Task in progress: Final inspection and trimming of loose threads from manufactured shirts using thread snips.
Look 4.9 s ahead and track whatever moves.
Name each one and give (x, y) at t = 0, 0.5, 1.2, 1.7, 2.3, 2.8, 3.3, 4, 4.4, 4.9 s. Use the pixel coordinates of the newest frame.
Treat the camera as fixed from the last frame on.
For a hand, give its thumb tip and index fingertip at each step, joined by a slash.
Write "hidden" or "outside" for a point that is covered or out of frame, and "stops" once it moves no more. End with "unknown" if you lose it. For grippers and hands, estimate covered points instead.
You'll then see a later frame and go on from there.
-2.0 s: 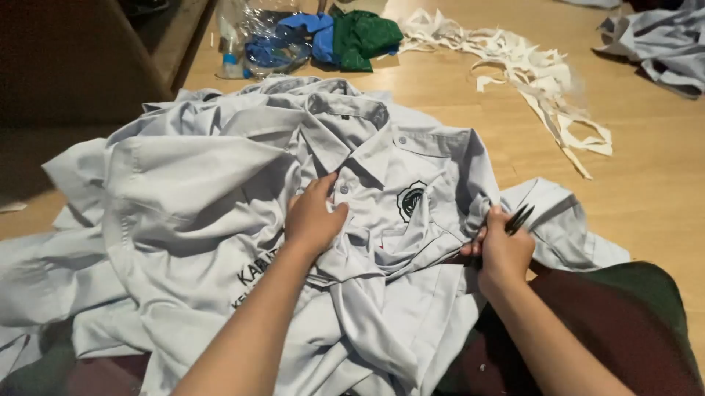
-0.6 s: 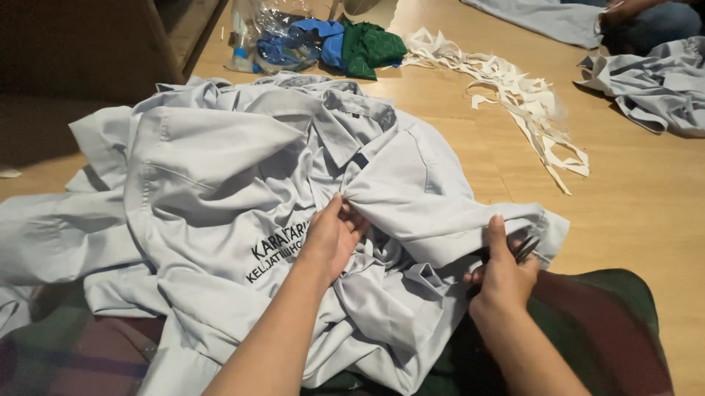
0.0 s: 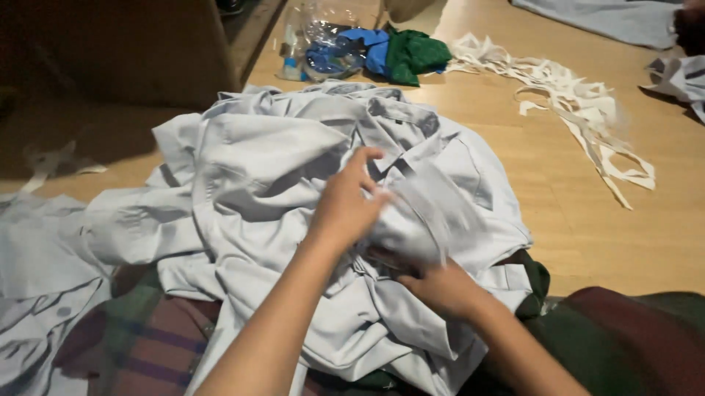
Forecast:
light grey embroidered shirt: (358, 236) (358, 237) (361, 230) (352, 231) (351, 229) (360, 238) (360, 240) (352, 243) (354, 240) (344, 238)
black thread snips: (522, 236) (487, 213) (400, 198) (456, 189) (417, 168) (420, 190) (424, 211) (474, 224) (458, 221) (412, 195)
left hand: (392, 201)/(383, 157) (372, 201)/(341, 155) (368, 245)/(341, 191) (362, 248)/(341, 196) (366, 257)/(375, 234) (370, 253)/(358, 202) (384, 217)/(375, 214) (363, 210)/(368, 215) (346, 203)/(355, 204) (313, 199)/(336, 191)
right hand: (404, 282)/(405, 273) (463, 204)/(465, 200) (379, 199)/(382, 191) (443, 170)/(436, 188) (396, 155)/(394, 165) (410, 206)/(431, 188) (391, 216)/(402, 206) (441, 202)/(453, 204) (429, 202)/(427, 208) (381, 185)/(384, 164)

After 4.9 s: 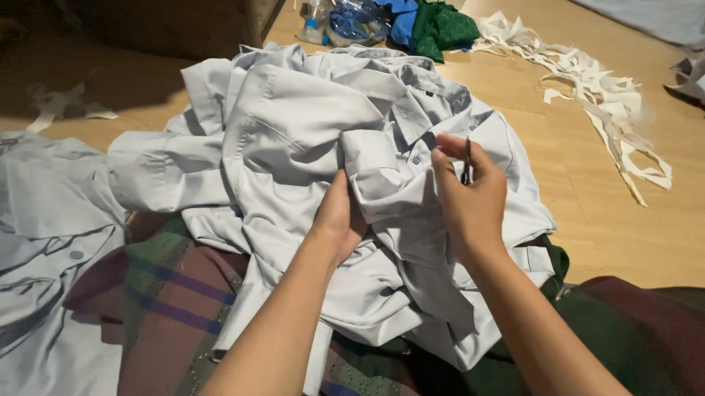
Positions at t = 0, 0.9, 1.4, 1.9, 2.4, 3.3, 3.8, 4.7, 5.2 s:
light grey embroidered shirt: (386, 207) (380, 202) (392, 210) (394, 202) (392, 189) (388, 197) (392, 192) (384, 195) (382, 193)
black thread snips: (466, 168) (411, 230) (478, 200) (553, 199) (511, 219) (539, 213) (556, 210) (537, 220) (533, 227)
left hand: (357, 164)/(378, 160) (333, 164)/(355, 160) (393, 157)/(376, 147) (420, 203)/(437, 177) (472, 163)/(456, 169) (433, 205)/(442, 172) (431, 199)/(445, 169) (433, 200)/(444, 178) (437, 203)/(448, 180)
right hand: (435, 155)/(440, 133) (371, 235)/(384, 201) (445, 191)/(473, 166) (542, 191)/(529, 209) (492, 222)/(497, 211) (504, 183)/(504, 188) (515, 205)/(533, 196) (504, 218)/(515, 212) (524, 222)/(516, 224)

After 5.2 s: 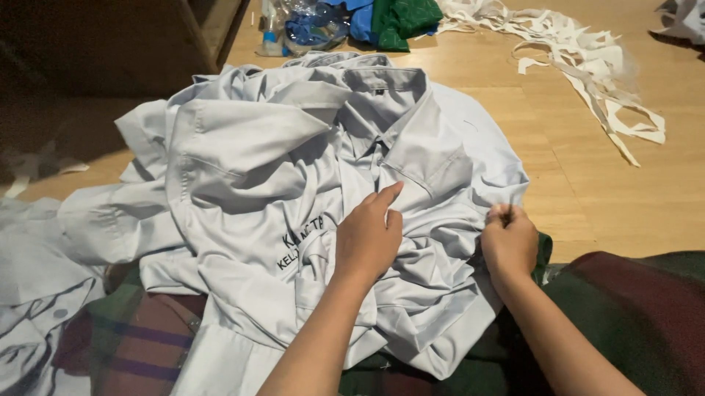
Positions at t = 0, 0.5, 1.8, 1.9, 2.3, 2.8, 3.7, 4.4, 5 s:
black thread snips: (508, 217) (524, 225) (540, 237) (526, 232) (535, 220) (535, 224) (542, 238) (495, 232) (499, 230)
left hand: (388, 215)/(400, 188) (392, 214)/(403, 185) (318, 178)/(311, 155) (318, 176)/(311, 156) (322, 176)/(317, 156) (325, 177)/(319, 156) (328, 173)/(325, 153) (330, 172)/(328, 151) (335, 172)/(333, 151)
right hand: (497, 212)/(491, 215) (493, 217)/(501, 201) (519, 215)/(573, 202) (494, 210)/(531, 188) (509, 201)/(508, 205) (509, 207)/(513, 209) (508, 221)/(546, 205) (473, 227)/(477, 222) (474, 224)/(481, 219)

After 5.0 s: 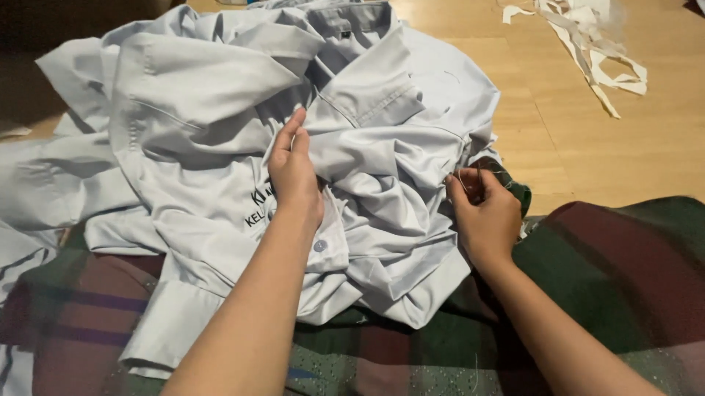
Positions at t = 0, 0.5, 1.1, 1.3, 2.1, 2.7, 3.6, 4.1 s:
light grey embroidered shirt: (319, 165) (307, 171) (316, 166) (316, 166) (305, 170) (317, 172) (319, 171) (345, 176)
black thread snips: (476, 189) (473, 187) (476, 183) (478, 183) (478, 195) (519, 185) (480, 147) hidden
left hand: (302, 131)/(299, 107) (397, 144)/(407, 110) (417, 154)/(414, 151) (419, 148)/(414, 149) (415, 169)/(406, 175) (444, 203)/(429, 208) (436, 194)/(391, 145) (448, 234)/(444, 240)
right hand: (451, 184)/(458, 178) (458, 185)/(457, 183) (459, 175)/(459, 179) (460, 175)/(458, 180) (462, 193)/(459, 191) (502, 160)/(497, 179) (460, 152)/(465, 150) (412, 153)/(425, 130)

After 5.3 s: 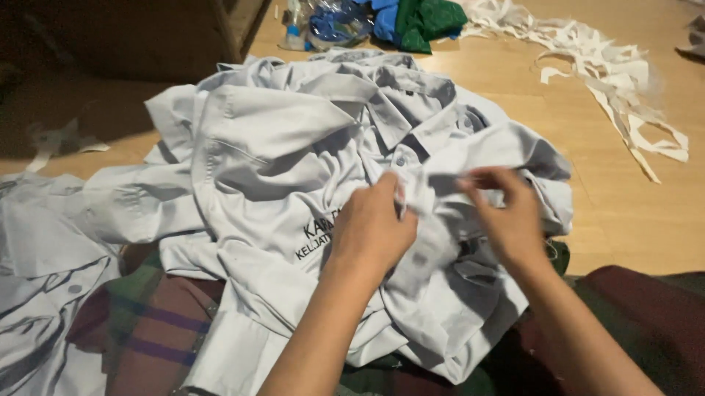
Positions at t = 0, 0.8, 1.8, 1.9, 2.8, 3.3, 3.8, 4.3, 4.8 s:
light grey embroidered shirt: (374, 209) (380, 208) (399, 216) (423, 215) (436, 212) (436, 211) (432, 209) (428, 207) (440, 210)
black thread snips: hidden (467, 207) (501, 225) (515, 232) (560, 189) (450, 205) (466, 191) (485, 176) (479, 157)
left hand: (409, 212)/(398, 199) (403, 209)/(400, 179) (358, 145)/(341, 109) (458, 181)/(469, 148) (386, 254)/(385, 191) (410, 261)/(415, 208) (395, 266)/(411, 219) (417, 198)/(410, 189) (427, 170)/(419, 156)
right hand: (460, 186)/(469, 176) (443, 208)/(447, 194) (466, 216)/(472, 212) (497, 212)/(484, 211) (547, 189)/(572, 169) (431, 210)/(437, 189) (441, 212)/(443, 207) (437, 165)/(474, 134) (446, 151)/(457, 151)

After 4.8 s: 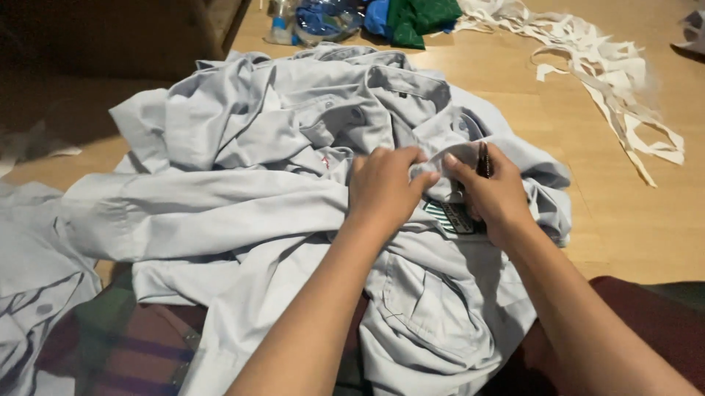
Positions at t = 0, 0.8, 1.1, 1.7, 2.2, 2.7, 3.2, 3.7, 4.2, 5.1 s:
light grey embroidered shirt: (441, 220) (425, 224) (422, 224) (418, 225) (419, 229) (422, 235) (418, 228) (413, 225) (418, 227) (423, 227)
black thread snips: (484, 165) (441, 205) (439, 209) (455, 197) (452, 197) (448, 203) (446, 213) (445, 226) (441, 157) (422, 194)
left hand: (429, 179)/(421, 163) (405, 195)/(408, 180) (404, 195)/(407, 183) (395, 170)/(401, 181) (407, 186)/(391, 164) (408, 192)/(401, 182) (392, 182)/(388, 184) (393, 185)/(389, 177) (396, 189)/(393, 187) (404, 189)/(396, 194)
right hand: (449, 157)/(460, 157) (412, 211)/(424, 191) (414, 209)/(421, 189) (433, 192)/(443, 160) (440, 198)/(452, 166) (409, 190)/(420, 169) (422, 198)/(424, 176) (419, 210)/(427, 188) (419, 165)/(420, 140) (421, 207)/(419, 184)

